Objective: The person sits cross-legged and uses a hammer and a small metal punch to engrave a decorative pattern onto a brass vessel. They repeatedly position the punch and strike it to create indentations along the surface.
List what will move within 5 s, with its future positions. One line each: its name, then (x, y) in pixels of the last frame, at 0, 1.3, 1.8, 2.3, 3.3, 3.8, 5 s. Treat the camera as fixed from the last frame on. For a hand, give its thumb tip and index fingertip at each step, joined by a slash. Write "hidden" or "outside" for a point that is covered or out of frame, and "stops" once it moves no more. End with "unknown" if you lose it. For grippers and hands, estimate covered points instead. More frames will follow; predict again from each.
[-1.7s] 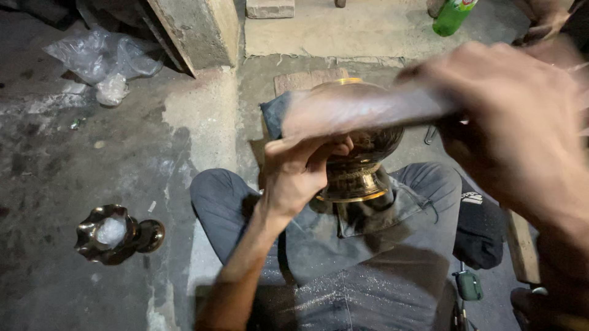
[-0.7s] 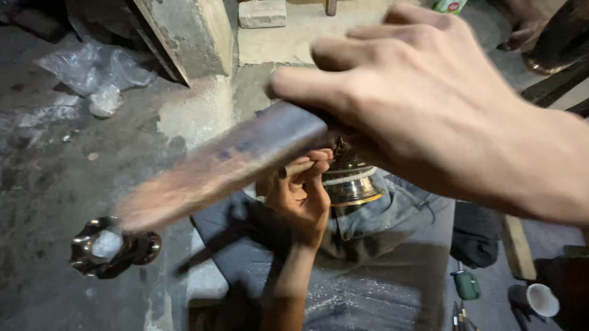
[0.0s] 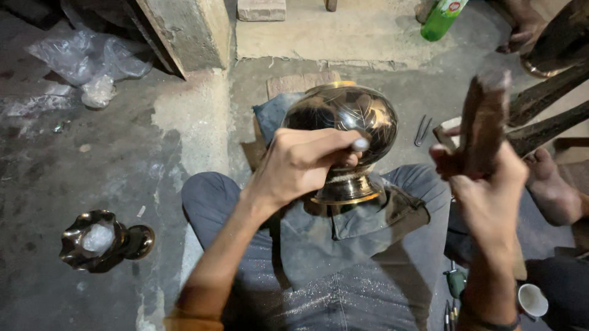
wooden bar mallet: (482, 129) (462, 118) (450, 116) (466, 149) (361, 8) (347, 9) (392, 37)
small metal punch: (357, 147) (266, 67) (279, 76) (321, 100) (335, 107) (318, 115) (339, 98)
left hand: (352, 157)/(362, 138) (283, 75)/(285, 77) (285, 75)/(277, 69) (338, 117)/(330, 104) (334, 117)/(337, 109) (322, 122)/(324, 123) (345, 116)/(338, 100)
right hand: (432, 152)/(444, 131) (420, 147)/(426, 130) (407, 137)/(407, 133) (422, 172)/(453, 149) (375, 43)/(372, 7) (371, 48)/outside (420, 58)/(421, 16)

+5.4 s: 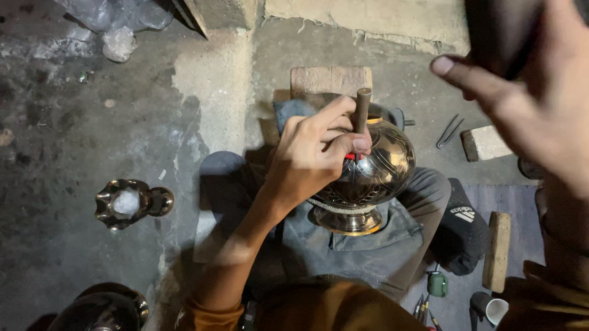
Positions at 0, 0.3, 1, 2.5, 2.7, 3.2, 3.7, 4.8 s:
wooden bar mallet: (502, 32) (422, 82) (467, 112) (524, 104) (466, 83) (365, 89) (355, 92) (496, 16)
small metal punch: (362, 118) (366, 120) (389, 139) (352, 127) (360, 128) (284, 118) (291, 101) (361, 128)
left hand: (364, 139)/(361, 122) (367, 136)/(366, 119) (372, 145)/(391, 131) (363, 149)/(358, 133) (358, 142)/(361, 136) (305, 129)/(296, 120) (306, 105)/(295, 96) (363, 138)/(359, 141)
right hand: (446, 64)/(484, 2) (459, 96)/(431, 44) (492, 150)/(484, 91) (456, 138)/(501, 108) (457, 123)/(474, 84) (357, 177)/(378, 93) (377, 173)/(370, 91) (425, 72)/(445, 19)

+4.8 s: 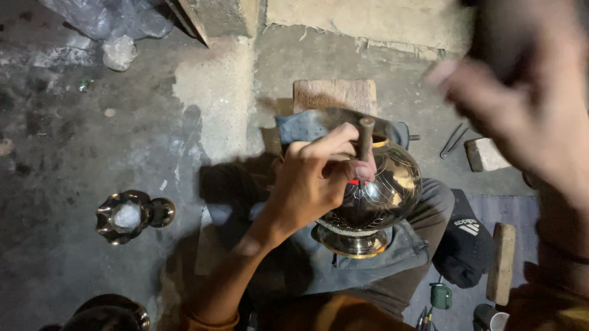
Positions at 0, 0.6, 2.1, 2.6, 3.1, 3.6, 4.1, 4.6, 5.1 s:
wooden bar mallet: (506, 37) (433, 92) (526, 99) (412, 113) (381, 122) (511, 42) (381, 97) (385, 95) (387, 123)
small metal punch: (365, 145) (379, 151) (377, 148) (369, 154) (345, 164) (357, 162) (348, 172) (340, 175) (356, 168)
left hand: (368, 156)/(363, 159) (367, 163)/(373, 148) (367, 161)/(377, 155) (364, 165)/(361, 163) (354, 172)/(349, 168) (356, 170)/(357, 174) (353, 181)/(351, 180) (355, 182)/(349, 177) (359, 177)/(359, 177)
right hand: (432, 91)/(453, 38) (442, 130)/(433, 67) (497, 141)/(509, 75) (464, 132)/(426, 73) (425, 113)/(376, 67) (445, 120)/(425, 62) (450, 121)/(417, 82) (427, 103)/(371, 53) (448, 103)/(393, 84)

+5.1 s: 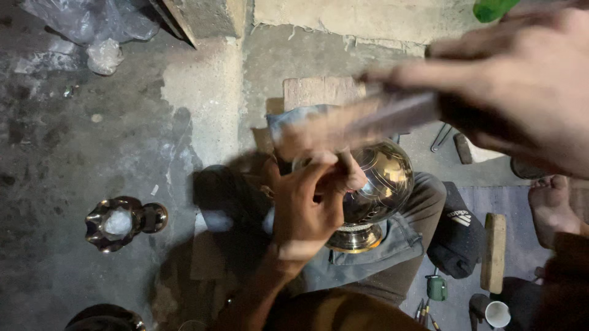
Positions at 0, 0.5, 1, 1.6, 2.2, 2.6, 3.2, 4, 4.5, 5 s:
wooden bar mallet: (377, 118) (538, 96) (532, 189) (487, 221) (524, 172) (450, 145) (405, 122) (362, 74) (360, 124) (363, 66)
small metal punch: (349, 164) (383, 169) (416, 191) (423, 195) (421, 186) (396, 169) (359, 158) (343, 157) (341, 165) (339, 154)
left hand: (352, 172)/(352, 172) (370, 172)/(382, 163) (382, 192)/(422, 187) (402, 192)/(433, 198) (386, 177)/(420, 181) (377, 175)/(390, 166) (351, 164)/(354, 163) (343, 166)/(346, 173) (348, 172)/(340, 178) (347, 165)/(351, 169)
right hand: (436, 96)/(381, 79) (484, 154)/(473, 94) (478, 196)/(505, 167) (457, 196)/(518, 192) (494, 170)/(501, 168) (467, 171)/(448, 113) (455, 136)/(422, 77) (406, 90)/(365, 47) (438, 92)/(375, 82) (408, 99)/(369, 38)

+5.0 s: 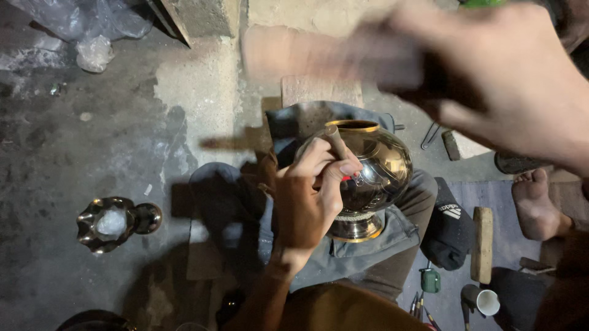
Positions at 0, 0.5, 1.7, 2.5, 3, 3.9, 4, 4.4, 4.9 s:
wooden bar mallet: (364, 60) (354, 104) (311, 158) (320, 162) (294, 209) (306, 281) (329, 217) (340, 273) (345, 223)
small metal punch: (340, 147) (336, 155) (327, 168) (317, 184) (313, 185) (305, 185) (309, 183) (325, 178) (296, 194)
left hand: (347, 157)/(351, 161) (346, 158)/(346, 167) (345, 167)/(335, 168) (333, 173)/(321, 167) (327, 177)/(316, 173) (322, 181)/(313, 172) (323, 182)/(315, 172) (326, 179)/(319, 168) (321, 196)/(317, 180)
right hand: (406, 92)/(370, 33) (430, 86)/(372, 65) (397, 112)/(319, 104) (413, 132)/(305, 130) (391, 157)/(291, 179) (353, 221)/(281, 251) (377, 201)/(306, 204) (363, 198)/(306, 221) (437, 162)/(366, 176)

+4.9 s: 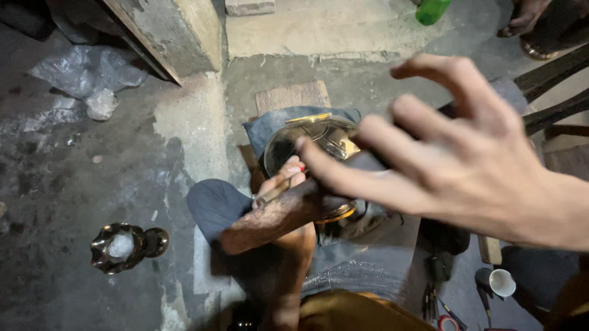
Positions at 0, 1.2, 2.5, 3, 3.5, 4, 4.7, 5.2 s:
wooden bar mallet: (308, 200) (274, 157) (284, 153) (292, 100) (305, 174) (273, 194) (456, 148) (488, 145)
small metal punch: (276, 191) (292, 193) (301, 183) (305, 164) hidden hidden (333, 148) (381, 156)
left hand: (300, 190)/(293, 176) (313, 184)/(303, 193) (317, 177)/(313, 172) (316, 163)/(319, 167) (321, 187)/(315, 180) (318, 186)/(308, 182) (344, 164)/(345, 148) (364, 164)/(384, 146)
right hand: (383, 135)/(315, 153) (291, 116)/(228, 117) (353, 94)/(273, 108) (345, 94)/(276, 49) (337, 138)/(270, 142) (340, 119)/(267, 142) (421, 163)/(436, 150) (458, 144)/(482, 111)

